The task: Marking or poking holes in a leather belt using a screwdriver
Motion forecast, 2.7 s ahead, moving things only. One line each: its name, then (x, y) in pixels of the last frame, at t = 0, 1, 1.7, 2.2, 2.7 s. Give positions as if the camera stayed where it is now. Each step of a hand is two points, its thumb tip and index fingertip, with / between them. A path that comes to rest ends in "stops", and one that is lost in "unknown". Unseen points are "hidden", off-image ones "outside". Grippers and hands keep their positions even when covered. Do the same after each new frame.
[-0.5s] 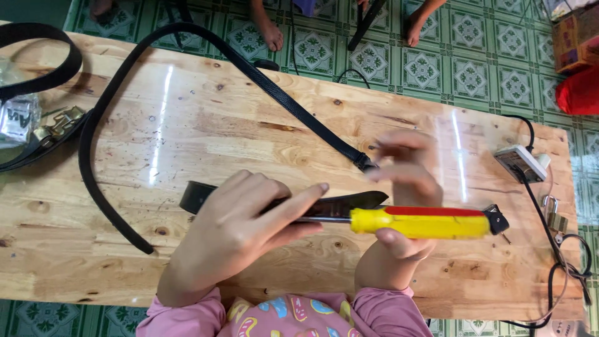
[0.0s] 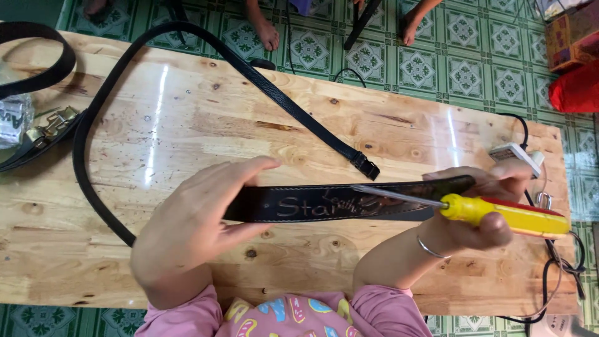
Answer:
yellow and red screwdriver: (463, 209) (460, 225) (403, 305) (338, 294) (392, 284)
dark leather belt with engraved lettering: (304, 204) (304, 192) (283, 172) (330, 193) (316, 188)
left hand: (270, 227)/(273, 166) (247, 203)/(256, 167) (264, 193)/(264, 156) (280, 213)/(289, 183) (277, 207)/(288, 175)
right hand: (500, 217)/(485, 178) (489, 247)/(476, 225) outside (341, 290)/(339, 290) (403, 310)/(411, 307)

